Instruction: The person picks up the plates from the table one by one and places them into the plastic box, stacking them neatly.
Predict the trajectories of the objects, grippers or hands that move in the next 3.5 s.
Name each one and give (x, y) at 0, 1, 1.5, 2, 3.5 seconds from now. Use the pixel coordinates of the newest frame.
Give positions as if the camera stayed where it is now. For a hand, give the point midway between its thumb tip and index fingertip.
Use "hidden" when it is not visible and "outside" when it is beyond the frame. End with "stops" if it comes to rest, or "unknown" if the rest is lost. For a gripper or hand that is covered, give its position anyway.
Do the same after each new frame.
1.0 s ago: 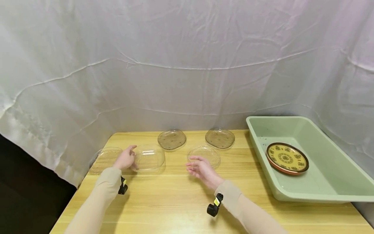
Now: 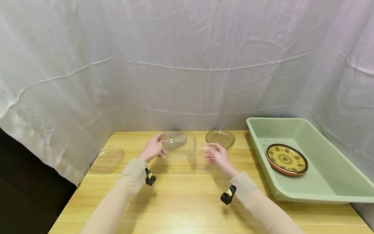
clear square glass plate: (179, 146) (199, 152) (202, 153) (202, 154) (226, 137)
left hand: (165, 137) (188, 142) (189, 143) (188, 142) (201, 146)
right hand: (209, 148) (215, 146) (216, 152) (218, 152) (242, 135)

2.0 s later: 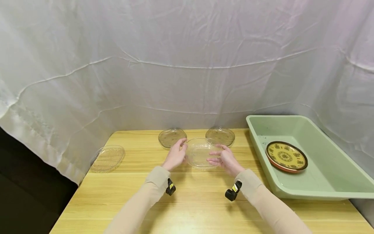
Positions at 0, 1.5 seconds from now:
clear square glass plate: (202, 152) (226, 135)
left hand: (188, 141) (201, 144)
right hand: (218, 150) (241, 133)

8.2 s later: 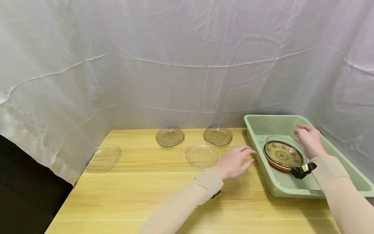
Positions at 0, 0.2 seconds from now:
left hand: (256, 156) (238, 147)
right hand: (296, 127) (284, 116)

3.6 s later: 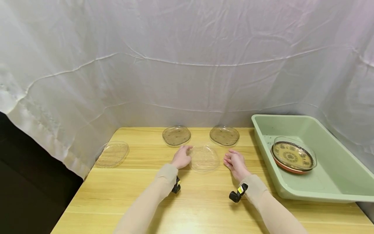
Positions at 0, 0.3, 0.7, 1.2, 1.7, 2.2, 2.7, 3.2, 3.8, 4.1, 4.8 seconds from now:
clear ribbed glass plate: (204, 158) (201, 159) (199, 159) (201, 156) (206, 151) (211, 149) (216, 148) (217, 150) (220, 150) (222, 149) (241, 136)
left hand: (192, 152) (191, 150) (188, 149) (188, 148) (193, 144) (198, 141) (203, 140) (204, 142) (205, 139) (204, 138) (216, 140)
right hand: (229, 153) (227, 154) (226, 154) (224, 153) (227, 146) (229, 143) (229, 143) (230, 145) (235, 144) (238, 142) (260, 131)

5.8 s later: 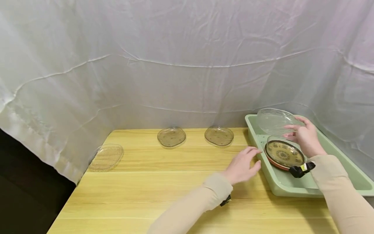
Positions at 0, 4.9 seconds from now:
clear ribbed glass plate: (277, 123) (285, 153)
right hand: (295, 122) (300, 141)

